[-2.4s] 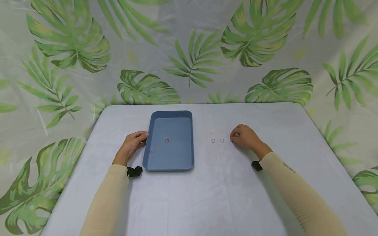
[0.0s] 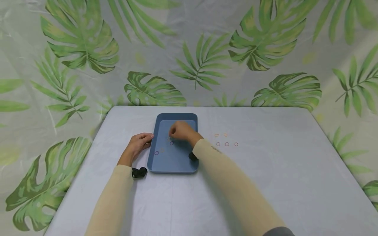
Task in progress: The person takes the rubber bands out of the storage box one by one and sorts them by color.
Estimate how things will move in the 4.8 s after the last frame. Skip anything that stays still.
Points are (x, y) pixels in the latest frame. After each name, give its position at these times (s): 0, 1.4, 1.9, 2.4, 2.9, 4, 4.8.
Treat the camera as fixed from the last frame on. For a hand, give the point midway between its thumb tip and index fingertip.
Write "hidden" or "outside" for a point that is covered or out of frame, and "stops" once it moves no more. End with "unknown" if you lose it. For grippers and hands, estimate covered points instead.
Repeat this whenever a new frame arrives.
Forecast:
red rubber band: (171, 143) (172, 139) (186, 127) (205, 127) (224, 128) (245, 142) (244, 144)
right hand: (173, 136) (175, 137) (189, 125) (208, 126) (227, 126) (247, 141) (247, 143)

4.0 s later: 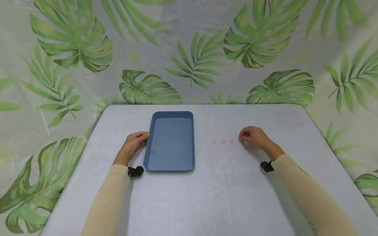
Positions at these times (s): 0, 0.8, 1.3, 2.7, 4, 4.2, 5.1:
right hand: (243, 138) (242, 140) (243, 140) (180, 127) (156, 144) (156, 145) (155, 149)

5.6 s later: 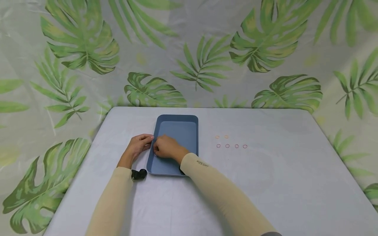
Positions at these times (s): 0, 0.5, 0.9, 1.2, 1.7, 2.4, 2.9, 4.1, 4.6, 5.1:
red rubber band: (156, 153) (154, 143) (171, 132) (199, 120) (227, 127) (254, 144) stops
right hand: (159, 152) (158, 141) (174, 130) (200, 119) (229, 125) (256, 142) (254, 145) (244, 134) (217, 129) (190, 130)

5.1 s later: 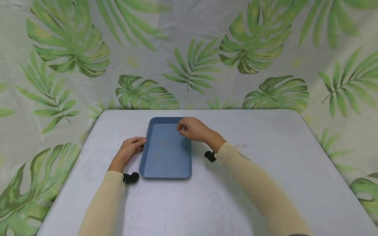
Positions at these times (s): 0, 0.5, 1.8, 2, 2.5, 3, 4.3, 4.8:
yellow rubber band: (156, 155) (156, 155) (155, 154) (155, 154) (155, 154) (154, 152) (192, 131) (216, 134)
right hand: (181, 131) (160, 141) (158, 152) (158, 152) (159, 152) (157, 150) (195, 129) (219, 133)

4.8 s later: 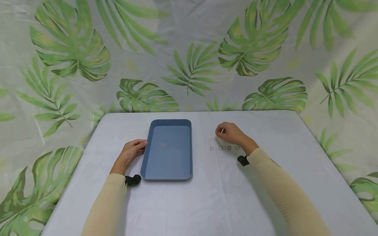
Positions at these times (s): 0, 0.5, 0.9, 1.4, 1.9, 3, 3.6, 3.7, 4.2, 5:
yellow rubber band: (216, 136) (227, 138) (228, 139) (228, 139) hidden hidden (228, 139) stops
right hand: (219, 134) (228, 135) (230, 137) (230, 137) (221, 132) (177, 129) (167, 136) (167, 138) (165, 142) (166, 143)

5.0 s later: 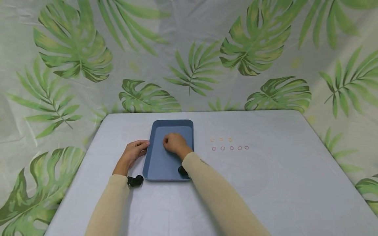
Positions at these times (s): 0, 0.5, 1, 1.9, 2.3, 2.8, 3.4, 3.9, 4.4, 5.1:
yellow rubber band: (165, 146) (165, 146) (163, 139) (196, 126) (213, 128) (236, 128) (242, 137) (239, 138) stops
right hand: (168, 143) (169, 144) (166, 137) (199, 125) (215, 125) (238, 126) (244, 134) (241, 136) (241, 137) (239, 134)

